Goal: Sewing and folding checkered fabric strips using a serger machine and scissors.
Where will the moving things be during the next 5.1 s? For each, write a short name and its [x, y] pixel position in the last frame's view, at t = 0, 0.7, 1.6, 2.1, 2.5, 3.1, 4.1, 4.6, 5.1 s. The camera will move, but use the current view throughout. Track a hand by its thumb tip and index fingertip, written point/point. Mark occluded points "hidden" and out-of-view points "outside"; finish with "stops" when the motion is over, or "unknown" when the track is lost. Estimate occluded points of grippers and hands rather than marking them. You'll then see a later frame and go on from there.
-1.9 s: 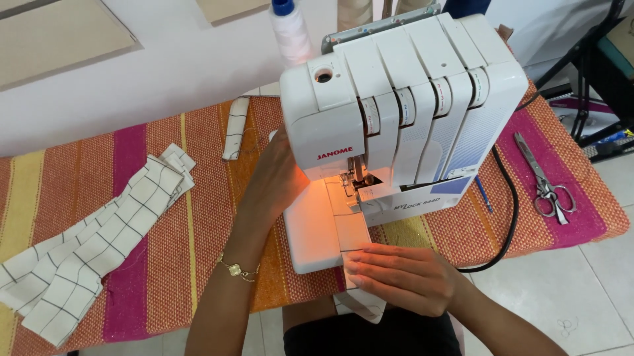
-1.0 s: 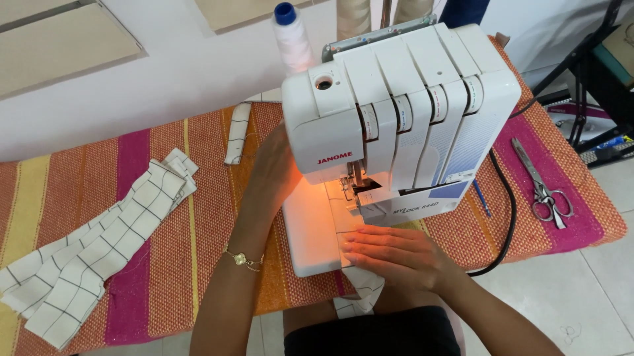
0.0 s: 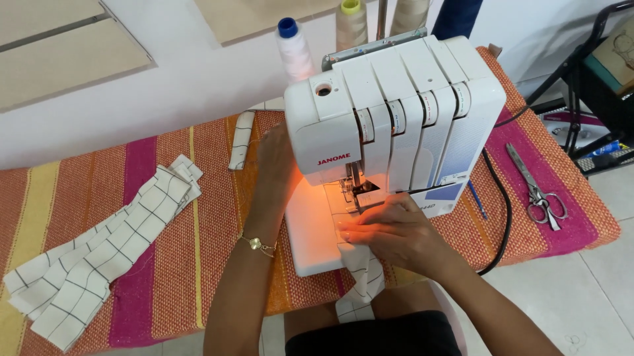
long white checkered fabric strip: [346, 218] [354, 251] [357, 283] [358, 285] [358, 283] [360, 289] [354, 267] [356, 260] [355, 258]
left hand: [294, 137]/[301, 138] [354, 322]/[332, 293] outside outside outside outside outside [336, 280]/[350, 267] [329, 276]/[346, 258]
right hand: [361, 233]/[349, 237] [376, 297]/[376, 270] outside outside outside outside outside/[354, 355] outside/[358, 354] [356, 344]/[357, 340]

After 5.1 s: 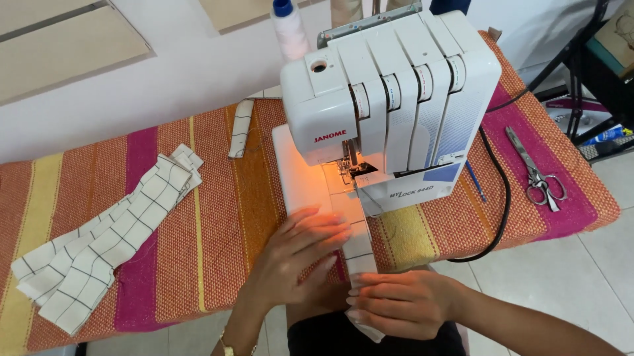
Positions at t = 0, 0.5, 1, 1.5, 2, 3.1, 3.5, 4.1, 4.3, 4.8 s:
long white checkered fabric strip: [355, 232] [352, 226] [351, 221] [350, 217] [349, 217] [349, 211] stops
left hand: [329, 250]/[345, 232] [335, 164]/[325, 169] [319, 157]/[334, 146] [317, 147]/[337, 126] [300, 153]/[323, 128] [305, 137]/[306, 121] [302, 132]/[305, 123] [328, 165]/[304, 184] [325, 164]/[308, 180] [318, 155]/[327, 158]
right hand: [356, 315]/[356, 311] [355, 311]/[351, 307] [362, 313]/[352, 303] [350, 300]/[350, 291] [350, 289]/[346, 281] [349, 263]/[342, 256] [347, 254]/[339, 246] [354, 273]/[343, 264] [356, 273]/[345, 264] [354, 264]/[343, 254]

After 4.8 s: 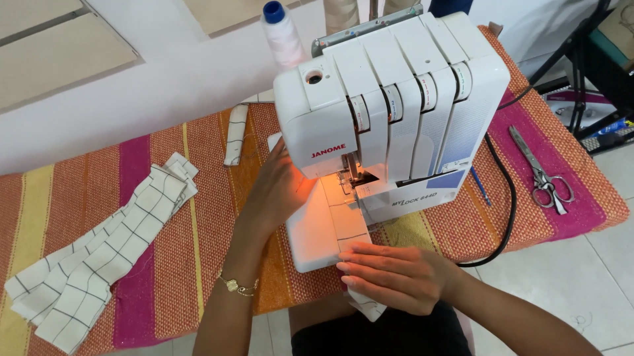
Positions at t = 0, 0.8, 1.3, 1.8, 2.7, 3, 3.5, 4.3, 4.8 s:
long white checkered fabric strip: [350, 227] [348, 216] [344, 209] [342, 204] [355, 242] [361, 257] [362, 265] [366, 270] [367, 270]
left hand: [317, 169]/[327, 171] [289, 164]/[316, 156] [299, 156]/[320, 135] [300, 147]/[312, 131] [364, 327]/[340, 281] [371, 344]/[363, 328] outside outside outside
right hand: [359, 287]/[347, 278] [354, 265]/[343, 255] [352, 249]/[338, 249] [354, 240]/[335, 237] [386, 305]/[398, 271] [391, 305]/[383, 307] [398, 334]/[389, 327] [405, 351]/[389, 331] [406, 349]/[392, 343]

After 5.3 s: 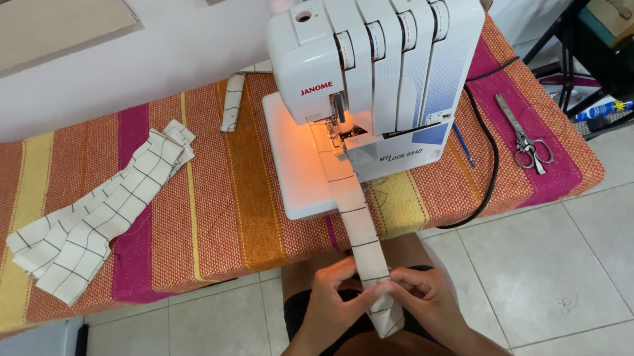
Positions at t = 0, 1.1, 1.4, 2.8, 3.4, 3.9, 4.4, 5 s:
long white checkered fabric strip: [357, 218] [347, 193] [346, 190] [346, 179] [344, 179] [342, 178] [343, 178] [342, 173]
left hand: [382, 282]/[380, 274] [330, 220]/[334, 194] [332, 216]/[340, 192] [313, 193]/[336, 178] [311, 187]/[334, 177] [321, 125]/[291, 141] [314, 128]/[286, 150] [307, 113]/[318, 106]
right hand: [383, 282]/[379, 294] [359, 263]/[360, 258] [357, 260]/[361, 256] [353, 234]/[361, 234] [354, 234]/[353, 233] [353, 234]/[354, 235] [353, 230]/[354, 232] [351, 216]/[345, 213]

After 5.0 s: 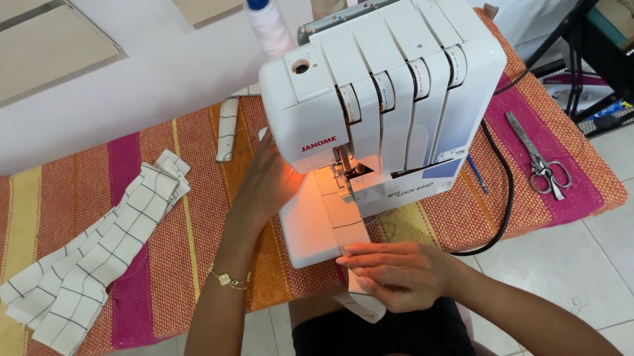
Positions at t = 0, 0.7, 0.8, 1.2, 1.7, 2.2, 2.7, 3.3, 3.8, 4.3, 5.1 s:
long white checkered fabric strip: [348, 225] [347, 218] [345, 217] [344, 209] [338, 204] [347, 229] [357, 254] [359, 267] [359, 267] [362, 272] [358, 274]
left hand: [306, 156]/[318, 148] [292, 155]/[305, 131] [299, 152]/[304, 135] [292, 142]/[305, 118] [287, 133]/[293, 129] [333, 294]/[321, 275] [379, 354]/[370, 350] outside outside outside/[388, 346] outside
right hand: [361, 278]/[353, 273] [356, 262]/[354, 259] [355, 260]/[354, 257] [353, 240]/[349, 246] [353, 234]/[346, 237] [372, 258]/[371, 242] [383, 322]/[381, 317] outside/[385, 354] outside outside outside

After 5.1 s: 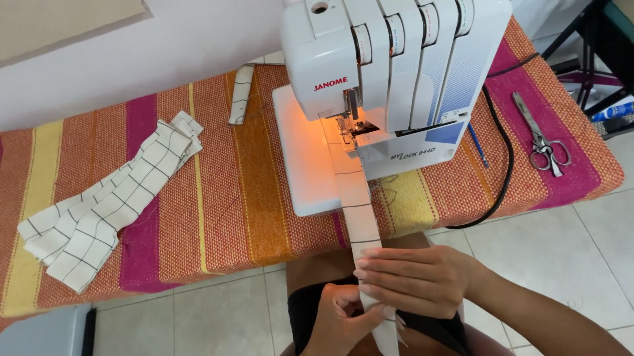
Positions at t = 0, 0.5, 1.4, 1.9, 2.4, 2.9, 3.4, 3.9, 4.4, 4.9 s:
long white checkered fabric strip: [359, 216] [356, 202] [357, 197] [357, 193] [354, 188] [353, 184] [351, 183] [351, 178] [350, 170] [349, 164]
left hand: [391, 305]/[376, 318] [321, 124]/[320, 125] [317, 120]/[318, 123] [310, 113]/[321, 97] [304, 112]/[316, 88] [306, 106]/[311, 90] [295, 100]/[289, 96] [298, 84]/[283, 81] [298, 72]/[285, 74] [299, 71]/[294, 75]
right hand: [381, 302]/[361, 285] [367, 286]/[361, 279] [375, 272]/[362, 260] [360, 253]/[358, 246] [357, 243]/[353, 236] [355, 233]/[351, 225] [353, 226]/[348, 217] [356, 217]/[348, 208] [358, 204]/[348, 195] [357, 182]/[344, 183]

